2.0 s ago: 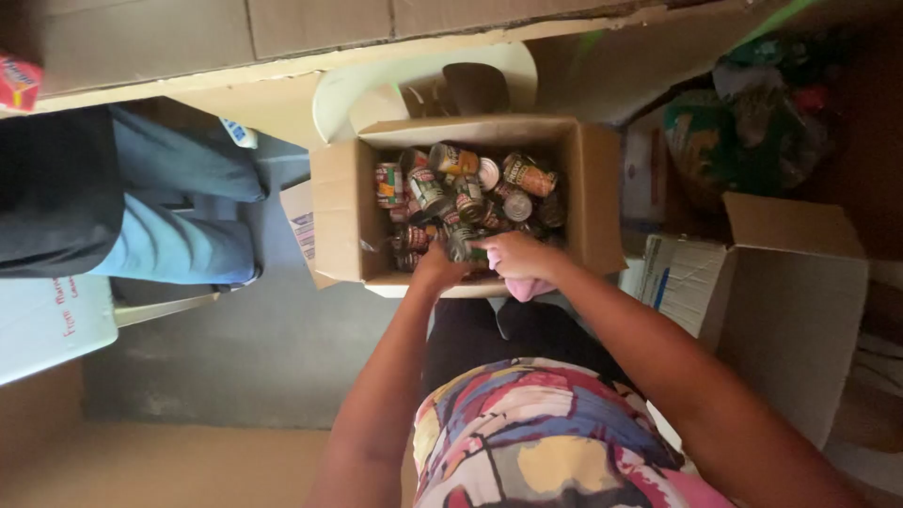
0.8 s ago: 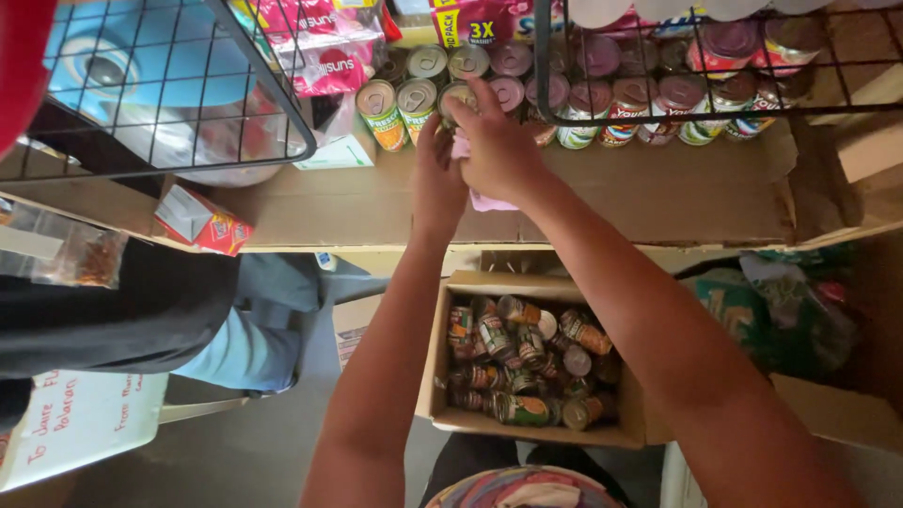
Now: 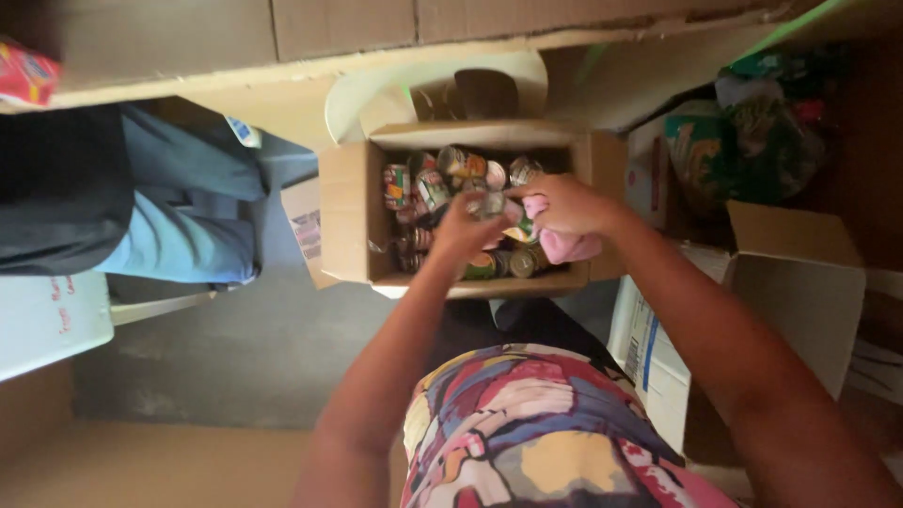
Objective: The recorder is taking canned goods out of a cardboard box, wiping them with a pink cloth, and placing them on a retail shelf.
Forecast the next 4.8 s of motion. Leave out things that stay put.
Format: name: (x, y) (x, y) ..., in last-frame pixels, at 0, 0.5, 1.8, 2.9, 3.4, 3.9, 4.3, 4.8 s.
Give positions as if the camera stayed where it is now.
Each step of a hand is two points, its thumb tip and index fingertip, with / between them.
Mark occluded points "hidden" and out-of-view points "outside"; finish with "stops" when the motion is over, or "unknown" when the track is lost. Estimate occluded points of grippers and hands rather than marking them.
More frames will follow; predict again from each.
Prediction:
pink cloth: (563, 240) (569, 269) (550, 135) (528, 142) outside (508, 171) (518, 281) (520, 200)
green and orange can: (491, 210) (521, 234) hidden hidden hidden hidden hidden hidden
green and orange can with pink lid: outside outside outside outside outside (430, 61) (475, 238) hidden
left hand: (514, 220)/(486, 194) (532, 240)/(510, 212) (485, 50)/outside (429, 84)/(429, 58) outside (417, 118)/(405, 45) (461, 250)/(456, 223) (444, 157)/(454, 137)
right hand: (533, 212)/(498, 193) (553, 251)/(537, 226) (531, 112)/(505, 33) (527, 123)/(492, 62) outside (501, 144)/(478, 75) (500, 254)/(493, 244) (511, 182)/(497, 142)

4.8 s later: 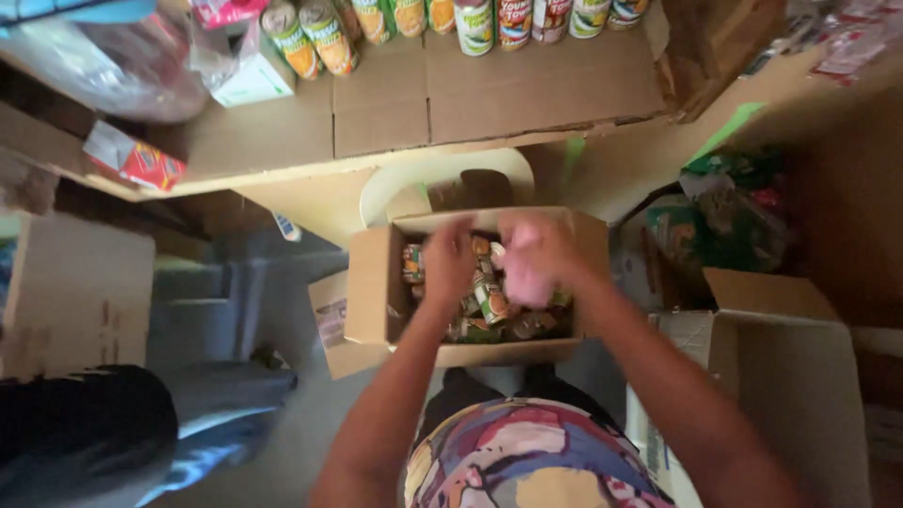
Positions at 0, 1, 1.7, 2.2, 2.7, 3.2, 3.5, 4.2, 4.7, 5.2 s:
pink cloth: (525, 272) (530, 165) (512, 352) (543, 214) (522, 112) (519, 206) (489, 333) (497, 302) (558, 73) (540, 115)
white and green sardine can: (476, 25) (490, 53) (477, 297) (459, 276) stops
red Young's Town sardine can: (514, 21) (514, 21) (514, 21) (514, 21) outside (470, 117) (453, 281) hidden hidden hidden
dark red sardine can: (550, 17) (550, 17) (550, 17) (550, 17) (550, 17) hidden hidden hidden outside (518, 17)
left hand: (462, 237)/(470, 220) (486, 92)/(468, 44) (474, 306)/(467, 302) (478, 194)/(484, 179) (489, 11)/(489, 8) (461, 120)/(454, 98) (444, 267)/(436, 261) (440, 242)/(439, 233) (535, 18)/outside (535, 45)/outside
right hand: (516, 258)/(503, 227) (515, 131)/(511, 60) (500, 312)/(494, 296) (539, 190)/(536, 136) (516, 62)/(517, 7) (508, 178)/(493, 122) (472, 300)/(469, 300) (474, 286)/(471, 268) (570, 29)/outside (542, 72)/(538, 31)

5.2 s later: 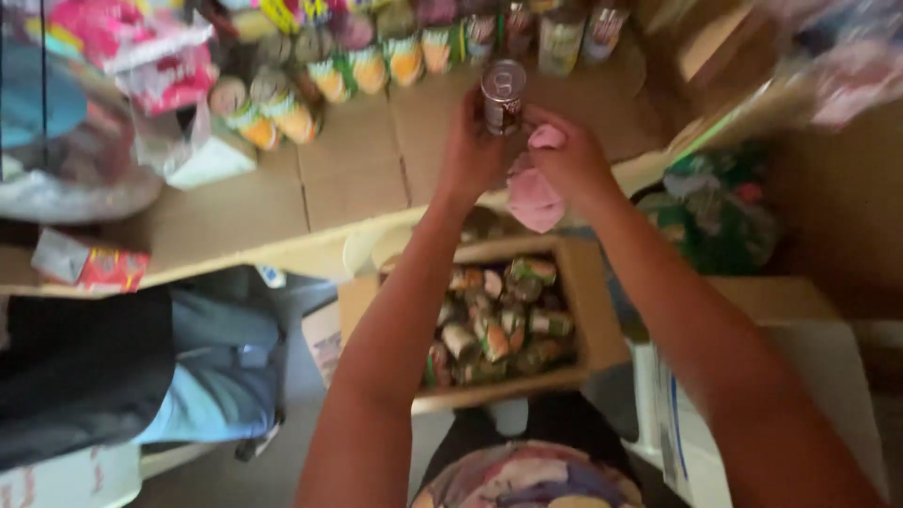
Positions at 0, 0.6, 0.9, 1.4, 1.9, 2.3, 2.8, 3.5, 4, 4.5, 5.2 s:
pink cloth: (535, 190) (460, 384) (451, 405) (453, 288) (565, 110) (563, 142) (546, 287) (573, 372) (562, 110) (535, 109) (554, 363)
dark red sardine can: (502, 96) (432, 317) (423, 344) hidden hidden hidden hidden hidden hidden hidden hidden
white and green Young's Town can: (560, 42) (560, 42) (560, 42) (560, 42) (569, 5) (563, 41) (521, 224) (558, 331) (553, 303) stops
wide red tuna can: outside outside outside outside outside outside outside outside outside outside (509, 334)
left hand: (523, 126)/(492, 79) (444, 341)/(417, 311) (433, 360)/(407, 333) (388, 266)/(391, 236) (547, 50)/(523, 3) (570, 86)/(541, 30) (492, 242)/(503, 193) (547, 337)/(552, 319) (497, 57)/(488, 7) (507, 45)/(512, 1) (506, 336)/(516, 311)
right hand: (533, 149)/(525, 108) (450, 351)/(449, 347) (436, 371)/(429, 357) (432, 269)/(427, 231) (586, 48)/outside (571, 88)/(574, 52) (547, 248)/(544, 211) (562, 338)/(559, 335) (571, 60)/(573, 1) (531, 59)/(542, 11) (534, 338)/(516, 309)

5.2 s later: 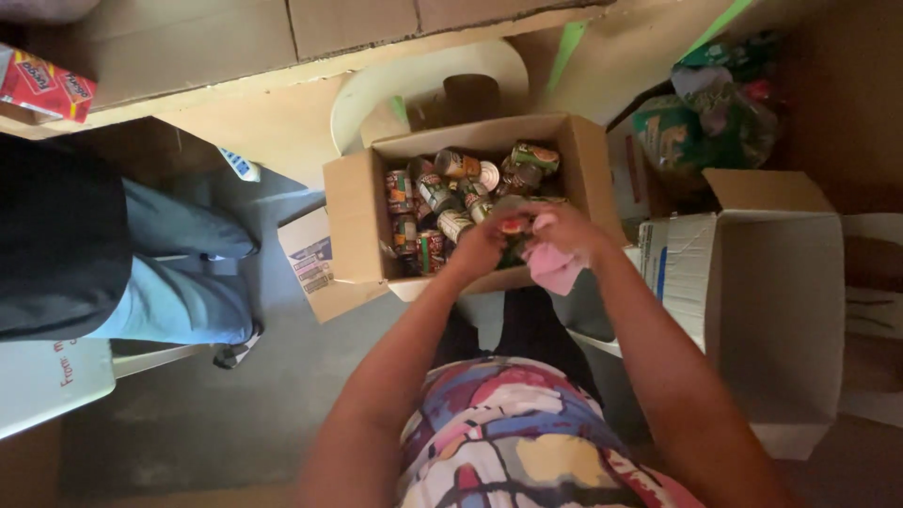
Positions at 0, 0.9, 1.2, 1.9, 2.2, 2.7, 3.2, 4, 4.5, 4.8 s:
pink cloth: (553, 264) outside outside outside (582, 205) (573, 248) outside (578, 56) (455, 261) (458, 265)
wide red tuna can: (515, 230) (530, 190) stops
short red tuna can: outside outside outside outside (560, 129) (556, 179) (541, 162) stops
dark Young's Town sardine can: outside outside outside outside outside outside outside outside (424, 230) hidden
left hand: (506, 236)/(518, 209) outside outside outside (563, 144)/(558, 108) (566, 197)/(562, 176) outside outside (428, 230)/(413, 211) (413, 227)/(395, 221)
right hand: (535, 238)/(516, 209) outside outside outside (575, 170)/(573, 149) (559, 207)/(553, 175) outside (559, 31)/outside (441, 237)/(440, 236) (431, 244)/(423, 218)

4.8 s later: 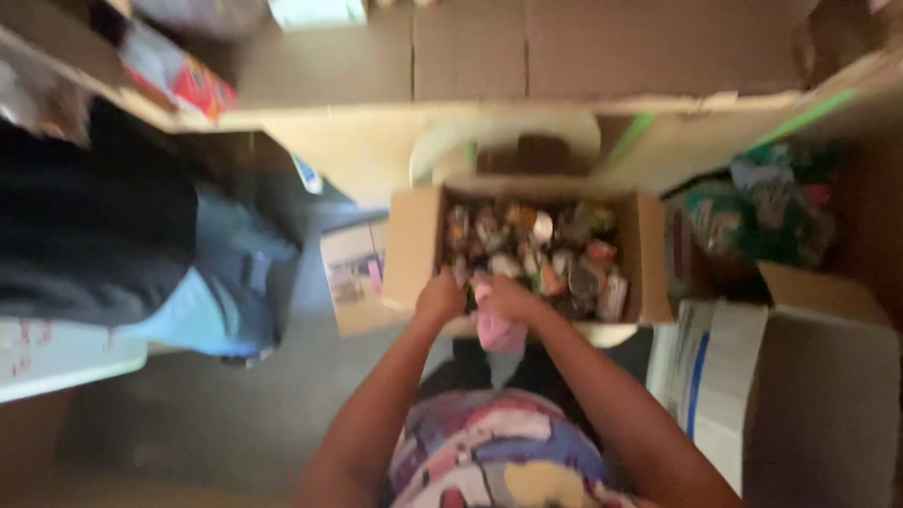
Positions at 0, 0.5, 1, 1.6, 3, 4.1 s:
pink cloth: (498, 327) (481, 28) (477, 76) (503, 315) (442, 100) (506, 326)
green and orange Fresca can: outside outside outside (482, 253) hidden hidden
green and orange Fresca can: outside outside outside hidden outside (509, 258)
left hand: (465, 284)/(448, 274) outside (454, 7)/outside (477, 261)/(464, 242) (406, 46)/outside (507, 274)/(505, 240)
right hand: (477, 302)/(474, 276) outside (469, 46)/outside (494, 279)/(498, 251) (417, 34)/outside (506, 289)/(513, 254)

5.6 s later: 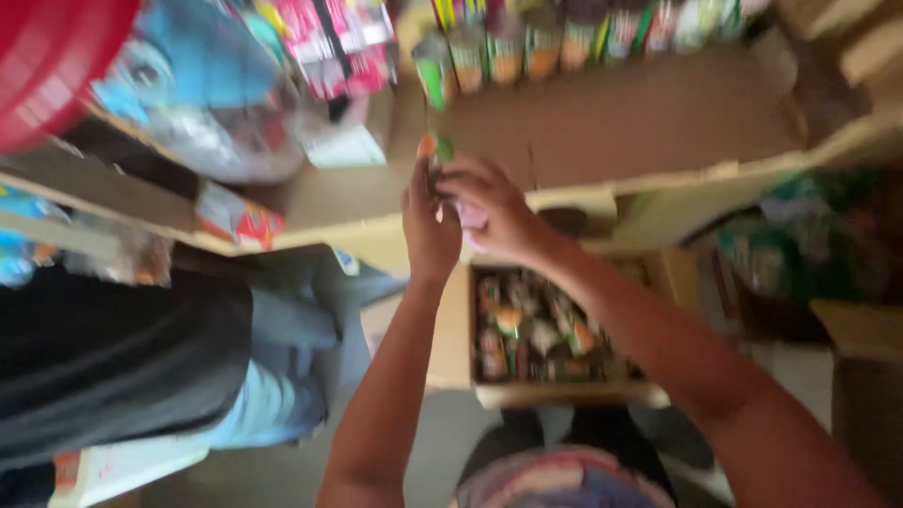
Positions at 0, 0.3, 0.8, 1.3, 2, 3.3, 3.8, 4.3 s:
pink cloth: (471, 219) (544, 309) (556, 403) (535, 252) (491, 183) (636, 407) (540, 165) (532, 174)
green can with orange picture: (436, 155) (509, 265) (520, 369) (532, 365) stops
bright green can: (433, 72) (433, 72) (433, 72) (433, 72) (448, 82) (580, 378) (575, 363) (575, 363)
Fresca can with gold lid: (468, 59) (468, 59) (468, 59) (468, 59) (468, 59) (468, 59) (468, 59) (506, 73)
left hand: (435, 204)/(422, 153) (504, 281)/(495, 233) (530, 374)/(517, 347) (461, 224)/(462, 210) (456, 117)/(433, 81) (562, 373)/(568, 361) (468, 113)/(468, 80) (476, 110)/(465, 73)
right hand: (465, 216)/(442, 184) (535, 304)/(514, 268) (543, 375)/(527, 354) (518, 236)/(507, 211) (473, 143)/(463, 80) (602, 369)/(592, 363) (533, 125)/(520, 71) (517, 137)/(498, 106)

